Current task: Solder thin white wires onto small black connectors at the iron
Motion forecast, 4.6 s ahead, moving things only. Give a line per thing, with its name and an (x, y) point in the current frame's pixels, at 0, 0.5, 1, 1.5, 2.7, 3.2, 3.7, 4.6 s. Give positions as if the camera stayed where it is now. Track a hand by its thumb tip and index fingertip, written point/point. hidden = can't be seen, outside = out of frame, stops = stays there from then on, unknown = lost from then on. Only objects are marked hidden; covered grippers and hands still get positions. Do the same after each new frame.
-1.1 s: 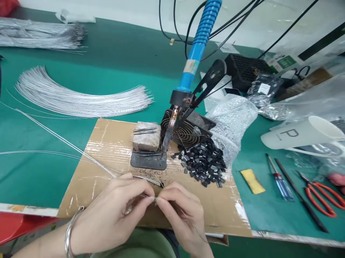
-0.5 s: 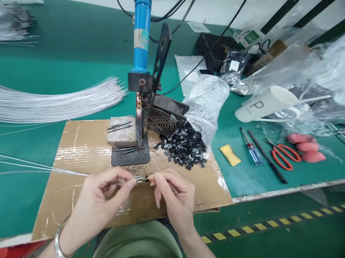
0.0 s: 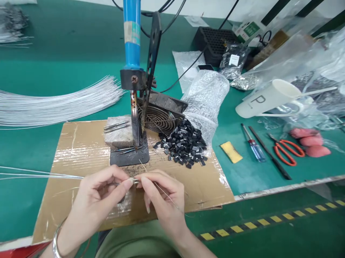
pair of thin white wires: (51, 176) (49, 177) (50, 177) (51, 177) (48, 182) stops
thin silver solder wire: (163, 191) (159, 186) (159, 183) (158, 182) (158, 186) stops
left hand: (131, 178)/(129, 191) (131, 178)/(129, 189) (131, 180)/(130, 191) (131, 181)/(129, 193) (129, 180)/(131, 187) (129, 177)/(131, 184) stops

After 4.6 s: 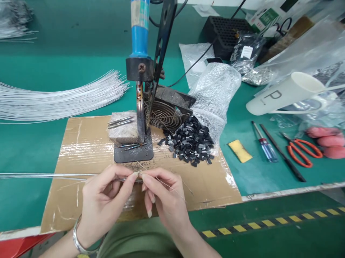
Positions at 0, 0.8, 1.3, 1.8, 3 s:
pair of thin white wires: (53, 176) (44, 170) (18, 158) hidden outside
thin silver solder wire: (164, 183) (192, 166) (194, 163) (190, 165) (189, 167)
left hand: (133, 175)/(132, 181) (122, 185)/(125, 185) (107, 165)/(105, 167) unknown
right hand: (144, 176)/(139, 179) (211, 164)/(190, 163) (209, 165)/(190, 169) (206, 170)/(190, 175) (201, 169)/(187, 175)

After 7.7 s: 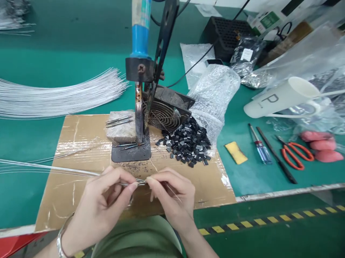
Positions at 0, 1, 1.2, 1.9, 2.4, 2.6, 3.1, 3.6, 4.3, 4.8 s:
pair of thin white wires: (57, 168) (52, 174) (51, 174) (50, 173) (49, 173) (48, 174) (45, 175) stops
thin silver solder wire: (170, 188) (160, 188) (160, 187) stops
left hand: (133, 184)/(134, 192) (132, 179)/(130, 189) (132, 180)/(129, 188) (134, 184)/(130, 196) (130, 178)/(129, 187) (131, 178)/(129, 187) (128, 177)/(127, 184) (128, 174)/(128, 183) stops
right hand: (149, 179)/(146, 188) (140, 182)/(134, 183) (139, 183)/(135, 184) (139, 186)/(140, 188) (141, 180)/(138, 183) (141, 179)/(137, 182) (140, 176)/(135, 181) (141, 175)/(133, 173) (139, 174)/(134, 180) (140, 172)/(134, 183)

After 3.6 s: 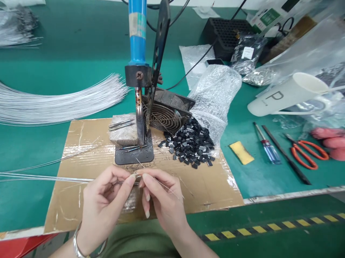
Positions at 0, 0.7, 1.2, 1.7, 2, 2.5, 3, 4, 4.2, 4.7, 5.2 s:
pair of thin white wires: (54, 178) (54, 179) (54, 180) (54, 180) (54, 180) (53, 179) (54, 177) (54, 179) (54, 180) (53, 180) (38, 177)
thin silver solder wire: (161, 184) (163, 187) (162, 186) (162, 185) (162, 185) (163, 184) (163, 182) (163, 185) (162, 186) (161, 187) (191, 160)
right hand: (143, 177)/(135, 175) (142, 176)/(137, 182) (142, 174)/(137, 185) (142, 178)/(137, 179) (141, 179)/(136, 181) (142, 179)/(139, 183) (143, 180)/(141, 185) (145, 178)/(140, 183) (145, 178)/(140, 182) (145, 178)/(139, 180) (210, 166)/(191, 164)

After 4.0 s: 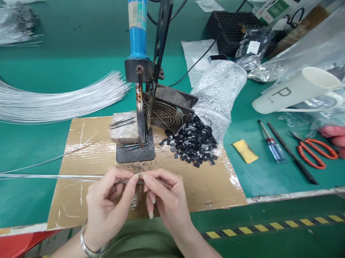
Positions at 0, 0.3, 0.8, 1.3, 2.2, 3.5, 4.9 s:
pair of thin white wires: (55, 177) (55, 178) (53, 178) (34, 175) (7, 171) (32, 166) (32, 166)
thin silver solder wire: (164, 183) (163, 185) (162, 186) (193, 158) (193, 164) hidden (174, 190)
right hand: (145, 176)/(141, 182) (146, 177)/(141, 181) (146, 176)/(140, 178) (212, 165)/(193, 163) (201, 169)/(185, 174) (199, 170)/(183, 176) (160, 186)/(155, 191)

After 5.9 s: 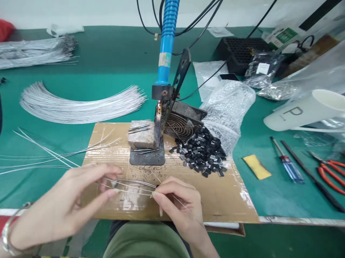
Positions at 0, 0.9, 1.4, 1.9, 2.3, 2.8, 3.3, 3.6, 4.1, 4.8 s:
pair of thin white wires: (78, 166) (86, 167) (87, 167) stops
thin silver solder wire: (175, 197) (180, 191) (175, 192) (174, 188) stops
left hand: (115, 188)/(123, 173) (144, 181)/(140, 191) (146, 181)/(141, 191) (149, 182)/(143, 193) (148, 182)/(143, 192) (145, 180)/(143, 189) (145, 179)/(142, 187) (146, 177)/(145, 186) (146, 179)/(144, 186) (147, 173)/(148, 181)
right hand: (153, 194)/(153, 203) (164, 179)/(156, 182) (152, 184)/(148, 183) (154, 184)/(150, 186) (156, 183)/(150, 186) (156, 179)/(150, 182) (157, 178)/(152, 183) (158, 177)/(152, 184) (159, 175)/(154, 186) (161, 175)/(151, 176)

